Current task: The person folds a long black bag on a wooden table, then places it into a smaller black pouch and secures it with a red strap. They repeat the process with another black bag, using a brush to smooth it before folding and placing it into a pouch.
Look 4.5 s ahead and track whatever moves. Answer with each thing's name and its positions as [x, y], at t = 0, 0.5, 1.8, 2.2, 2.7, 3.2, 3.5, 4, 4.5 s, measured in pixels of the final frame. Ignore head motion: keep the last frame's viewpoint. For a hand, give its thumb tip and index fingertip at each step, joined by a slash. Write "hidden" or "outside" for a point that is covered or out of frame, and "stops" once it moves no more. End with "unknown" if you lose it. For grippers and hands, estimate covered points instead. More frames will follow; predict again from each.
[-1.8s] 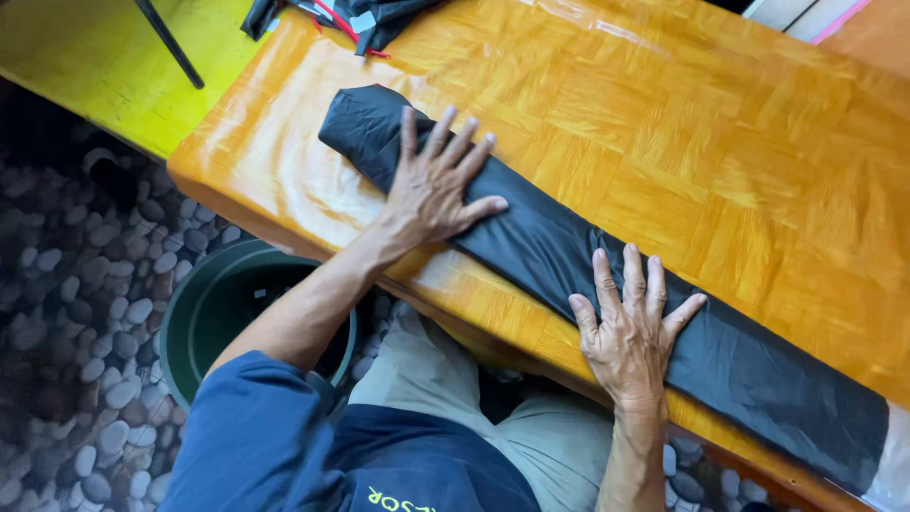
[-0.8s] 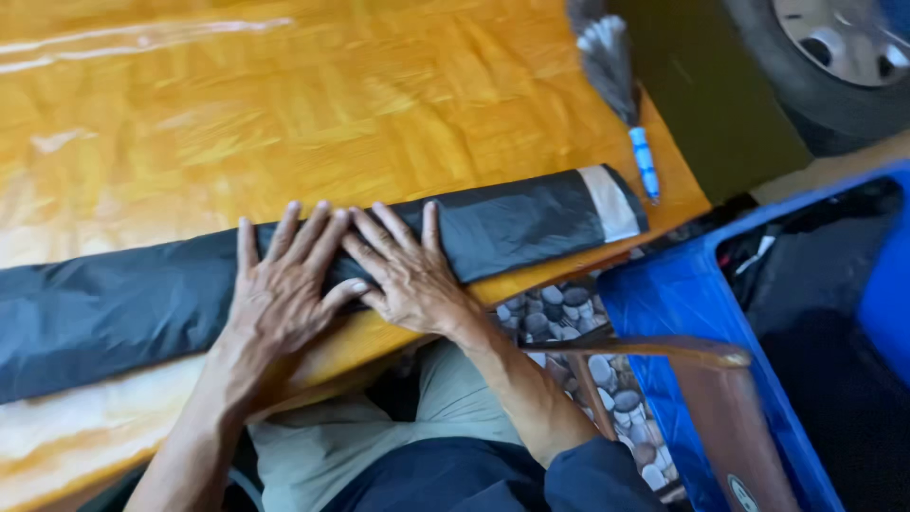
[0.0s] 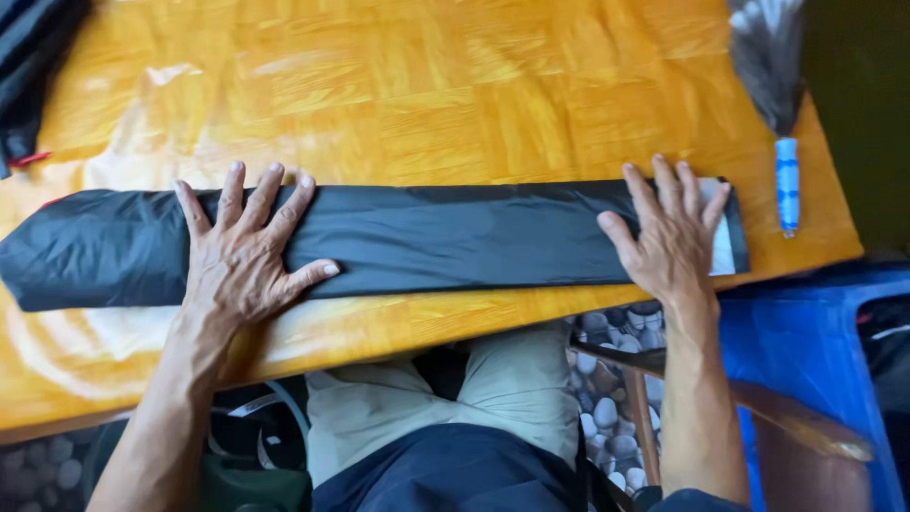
long black folded bag with silver stripe and red patch: [377, 240] [394, 242] [368, 259] [360, 255] [363, 252] [397, 247] [410, 245] [407, 246] [433, 251]
left hand: [336, 270]/[312, 182] [243, 248]/[219, 184] [579, 252]/[607, 171] [597, 261]/[625, 195] [602, 251]/[627, 188] [610, 243]/[637, 190] stops
right hand: [604, 218]/[627, 168] [586, 210]/[609, 163] [560, 220]/[602, 158] [648, 195]/[736, 150] [721, 265]/[725, 248] [652, 267]/[647, 255] [643, 252]/[642, 246] [616, 246]/[611, 250] [647, 228]/[672, 230]

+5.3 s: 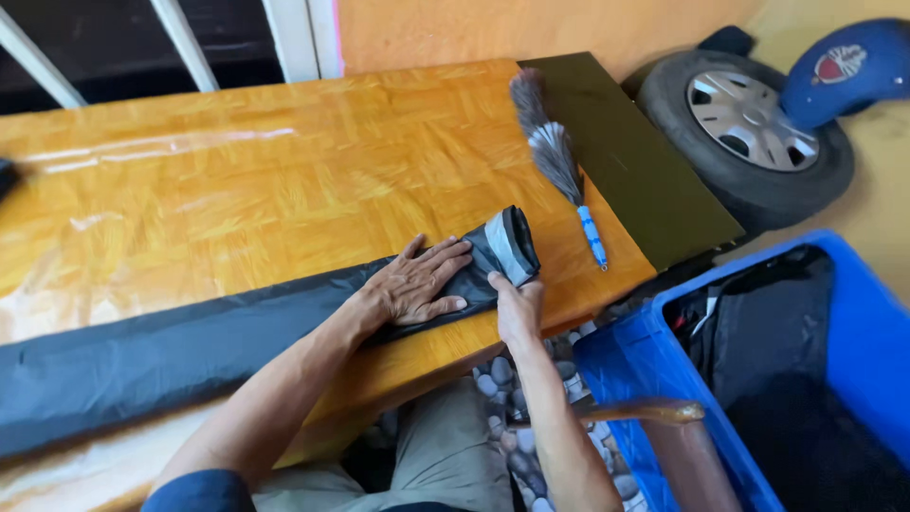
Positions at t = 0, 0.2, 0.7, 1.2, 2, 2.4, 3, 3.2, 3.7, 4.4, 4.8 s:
long black folded bag with silver stripe and red patch: [249, 337] [239, 344] [228, 343] [218, 345] [202, 350] [195, 354] [199, 350] [194, 348] [196, 349] [202, 348] [182, 352]
left hand: [465, 305]/[471, 259] [466, 305]/[468, 262] [461, 296]/[466, 259] [436, 258]/[446, 248] [404, 220]/[422, 206] [374, 205]/[383, 193] [400, 342]/[404, 273] [411, 295]/[405, 235] [405, 305]/[422, 271] [411, 313]/[422, 273] [408, 320]/[419, 249]
right hand: [487, 269]/[504, 260] [479, 275]/[492, 274] [465, 295]/[462, 247] [470, 309]/[432, 260] [406, 269]/[417, 235] [401, 273]/[414, 241] [411, 277]/[416, 236] [409, 280]/[416, 244] [417, 290]/[437, 235] [405, 309]/[432, 261] [399, 333]/[432, 256]

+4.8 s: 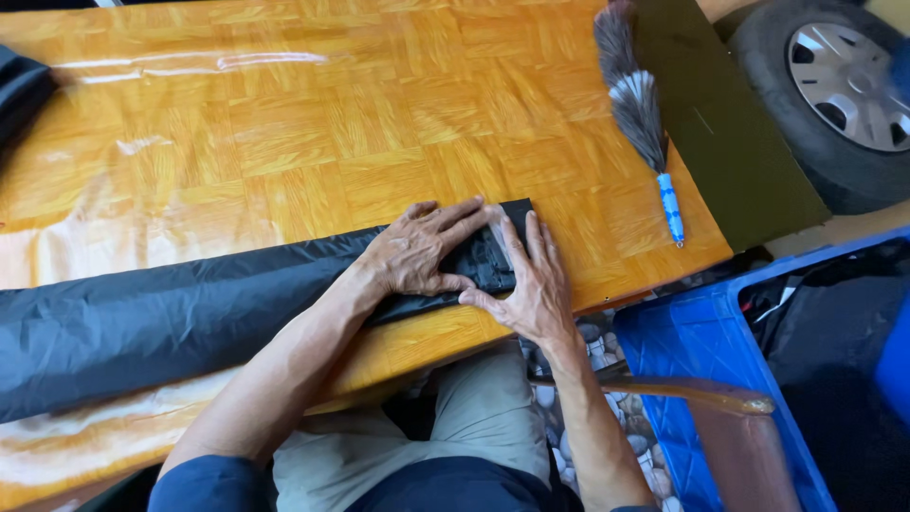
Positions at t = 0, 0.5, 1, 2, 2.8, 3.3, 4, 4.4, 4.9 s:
long black folded bag with silver stripe and red patch: [242, 303] [234, 304] [236, 305] [262, 296] [235, 307] [219, 312] [186, 335] [184, 347] [192, 339]
left hand: [474, 288]/[491, 212] [470, 301]/[459, 233] [468, 291]/[468, 266] [477, 274]/[483, 251] [472, 284]/[475, 254] [460, 287]/[462, 252] [428, 320]/[431, 272] [382, 262]/[367, 210] [388, 270]/[378, 231]
right hand: [462, 301]/[504, 220] [498, 270]/[515, 209] [520, 279]/[492, 219] [473, 297]/[490, 244] [566, 239]/[571, 230] [489, 257]/[524, 236] [450, 283]/[444, 252] [447, 309]/[403, 283] [442, 196]/[427, 188]

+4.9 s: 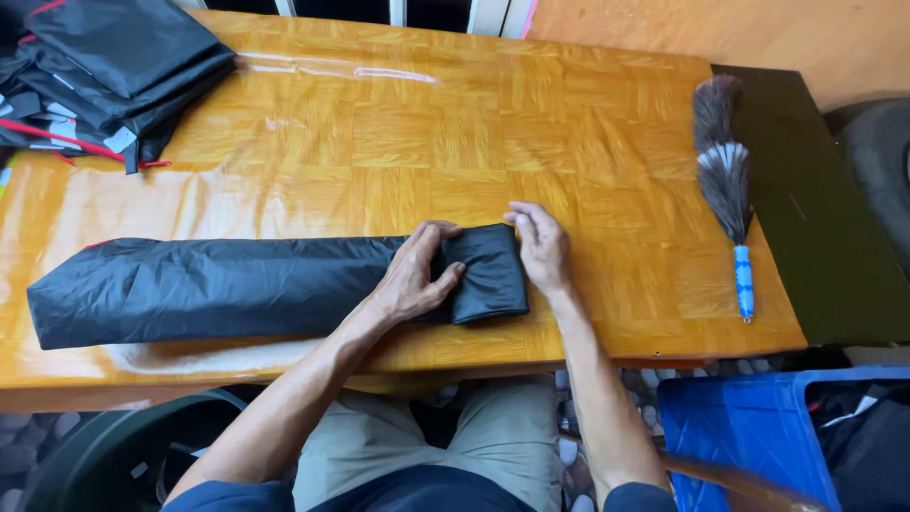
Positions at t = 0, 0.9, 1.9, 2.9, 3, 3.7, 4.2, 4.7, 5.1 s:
long black folded bag with silver stripe and red patch: [284, 286] [289, 286] [390, 249] stops
left hand: [459, 268]/[460, 232] [441, 251]/[451, 228] [531, 298]/[542, 252] [525, 295]/[532, 253] [523, 296]/[531, 253] [522, 296]/[522, 249] [529, 307]/[534, 262] [524, 305]/[523, 261] [520, 306]/[521, 262]
right hand: [521, 216]/[509, 206] [454, 247]/[457, 224] [545, 263]/[545, 235] [538, 263]/[553, 233] [537, 262]/[551, 235] [542, 279]/[586, 246] [541, 281]/[592, 243] [540, 273]/[583, 242] [535, 271]/[568, 243]

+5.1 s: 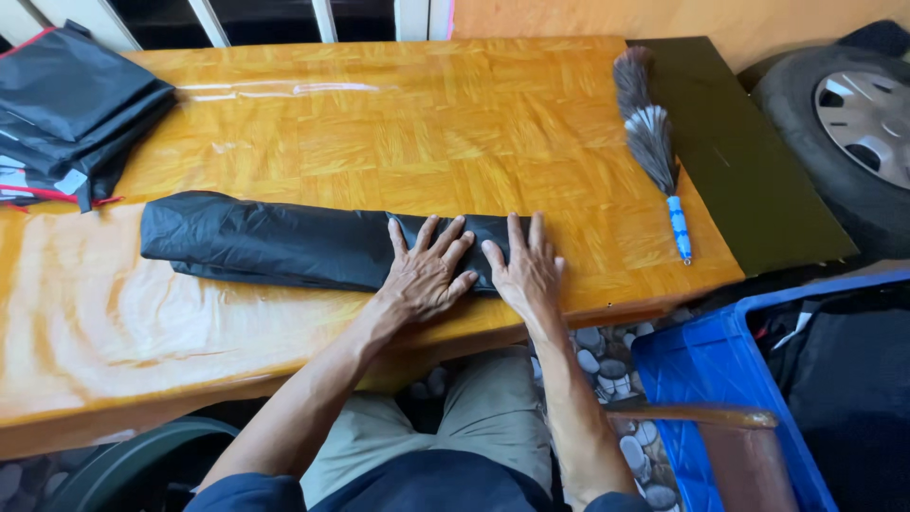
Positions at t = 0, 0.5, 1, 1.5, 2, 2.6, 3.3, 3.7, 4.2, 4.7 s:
long black folded bag with silver stripe and red patch: [344, 249] [349, 255] [347, 259] [314, 262] [328, 262] [321, 264] [331, 253] [335, 252] [342, 247] [356, 251]
left hand: [473, 276]/[469, 237] [473, 272]/[465, 236] [445, 295]/[460, 258] [400, 245]/[394, 204] [408, 244]/[397, 206] [403, 247]/[388, 221] [400, 253]/[394, 240] [281, 275]/[203, 305] [303, 208]/[268, 224] [297, 239]/[265, 221]
right hand: [483, 243]/[512, 215] [485, 255]/[538, 229] [475, 263]/[502, 241] [453, 298]/[408, 241] [402, 211]/[411, 203] [405, 208]/[421, 215] [387, 220]/[409, 221] [384, 218]/[414, 223] stops

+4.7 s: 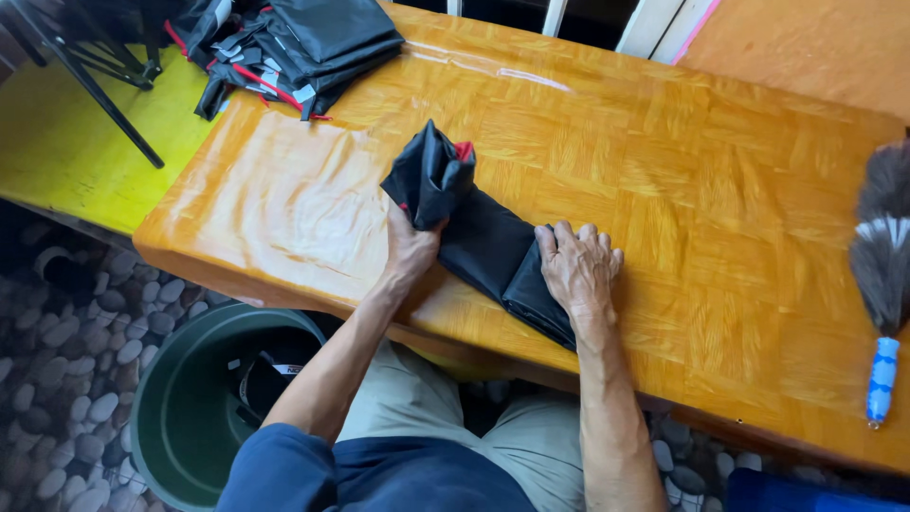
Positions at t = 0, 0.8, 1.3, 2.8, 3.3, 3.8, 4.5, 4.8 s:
long black folded bag with silver stripe and red patch: [491, 245] [512, 266] [512, 267] [512, 269] [514, 271] [529, 278] [512, 254] [476, 251]
left hand: [444, 212]/[426, 186] [439, 241]/[491, 201] [519, 245]/[519, 203] [524, 270]/[536, 230] [524, 269]/[544, 232] [533, 284]/[551, 249] [501, 275]/[517, 246] [488, 285]/[496, 261]
right hand: [537, 226]/[559, 242] [534, 225]/[555, 240] [534, 226]/[555, 242] [540, 232]/[553, 234] [539, 251]/[542, 242] [619, 307]/[645, 295] [479, 277]/[541, 241] [477, 287]/[480, 231]

